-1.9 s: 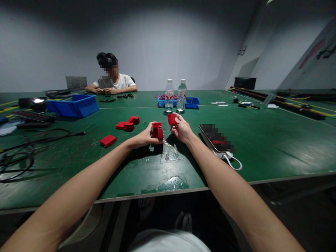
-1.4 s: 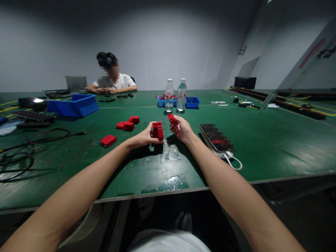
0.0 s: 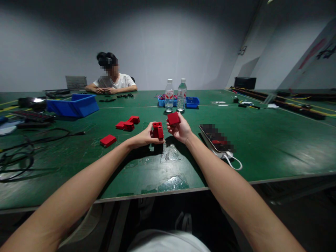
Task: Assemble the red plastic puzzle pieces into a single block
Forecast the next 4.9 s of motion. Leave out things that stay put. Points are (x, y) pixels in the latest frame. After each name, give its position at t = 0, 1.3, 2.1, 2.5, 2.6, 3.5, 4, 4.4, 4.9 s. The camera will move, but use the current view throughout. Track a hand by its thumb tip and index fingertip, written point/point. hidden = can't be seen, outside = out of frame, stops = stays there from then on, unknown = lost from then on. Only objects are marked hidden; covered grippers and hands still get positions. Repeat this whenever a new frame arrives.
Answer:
red U-shaped plastic piece: (158, 131) (158, 130) (151, 125) (149, 125) (151, 126) (151, 131) (152, 133) (152, 130) (154, 131)
flat red plastic piece: (174, 119) (169, 120) (169, 120) (164, 126) (165, 126) (156, 129) (158, 131) (155, 127) (157, 129)
left hand: (164, 142)/(160, 126) (164, 140)/(160, 126) (160, 128)/(147, 119) (155, 128)/(145, 119) (156, 129)/(147, 119) (155, 120)/(154, 124) (157, 122)/(156, 126) (149, 117)/(156, 125) (146, 115)/(159, 125)
right hand: (179, 113)/(168, 119) (167, 118)/(167, 118) (162, 121)/(166, 128) (157, 127)/(163, 132) (157, 128)/(163, 132) (155, 134)/(156, 124) (157, 136)/(155, 127) (152, 144)/(154, 118) (158, 142)/(155, 119)

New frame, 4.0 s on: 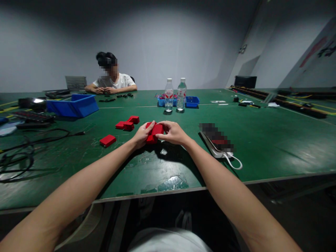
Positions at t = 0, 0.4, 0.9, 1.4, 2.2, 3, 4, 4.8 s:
red U-shaped plastic piece: (151, 133) (151, 130) (153, 131) (155, 131) (157, 128) (156, 131) (153, 131) (168, 124)
left hand: (157, 121)/(156, 125) (149, 116)/(156, 124) (145, 114)/(158, 124) (158, 127)/(159, 123) (160, 130)/(159, 122) (161, 128)/(162, 124) (153, 118)/(155, 126) (157, 121)/(161, 123)
right hand: (156, 136)/(155, 127) (151, 144)/(154, 117) (157, 142)/(154, 119) (159, 141)/(155, 119) (155, 138)/(155, 118) (156, 136)/(154, 122) (153, 142)/(153, 121) (170, 130)/(172, 129)

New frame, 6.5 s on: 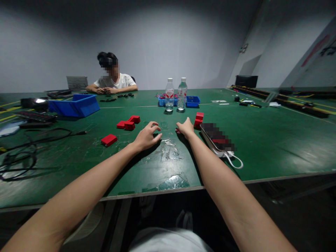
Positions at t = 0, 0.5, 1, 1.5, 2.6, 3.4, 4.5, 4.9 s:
red U-shaped plastic piece: (132, 123) (136, 120) (144, 123) (163, 128) (160, 133) (159, 130) stops
left hand: (162, 135)/(161, 132) (144, 124)/(137, 119) (147, 130)/(144, 128) (164, 130)/(159, 130) (160, 122)/(152, 115) (161, 127)/(164, 129) stops
right hand: (178, 124)/(187, 118) (171, 123)/(169, 123) (168, 131)/(167, 128) (165, 126)/(164, 126) (160, 131)/(160, 134) (162, 127)/(162, 133) stops

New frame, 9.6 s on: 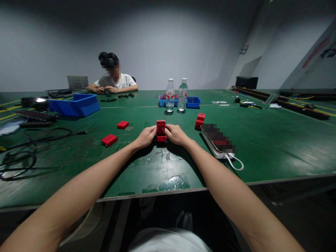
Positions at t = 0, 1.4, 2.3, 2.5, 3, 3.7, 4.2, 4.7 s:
flat red plastic piece: (123, 125) hidden (171, 131) (171, 126) (172, 118) stops
left hand: (161, 128)/(164, 132) (158, 135)/(161, 122) (164, 141)/(159, 120) stops
right hand: (163, 129)/(162, 133) (164, 131)/(162, 131) (170, 137)/(168, 128) (168, 129)/(171, 120) (174, 113)/(175, 113) (170, 117)/(172, 118) (171, 118)/(171, 117) (173, 116)/(173, 112)

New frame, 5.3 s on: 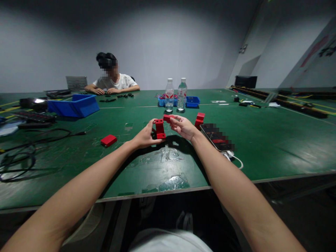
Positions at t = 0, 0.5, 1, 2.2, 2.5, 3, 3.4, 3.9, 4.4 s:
flat red plastic piece: (169, 118) (171, 118) (169, 118) (170, 118) (170, 118) (166, 126) (163, 124) (165, 125) (166, 125)
right hand: (170, 119)/(170, 117) (174, 111)/(170, 115) (169, 124)/(171, 117) (168, 123)/(171, 114) (171, 114)/(170, 117) (167, 120)/(166, 125) (164, 126)/(162, 119) (163, 130)/(163, 120) (164, 129)/(165, 129)

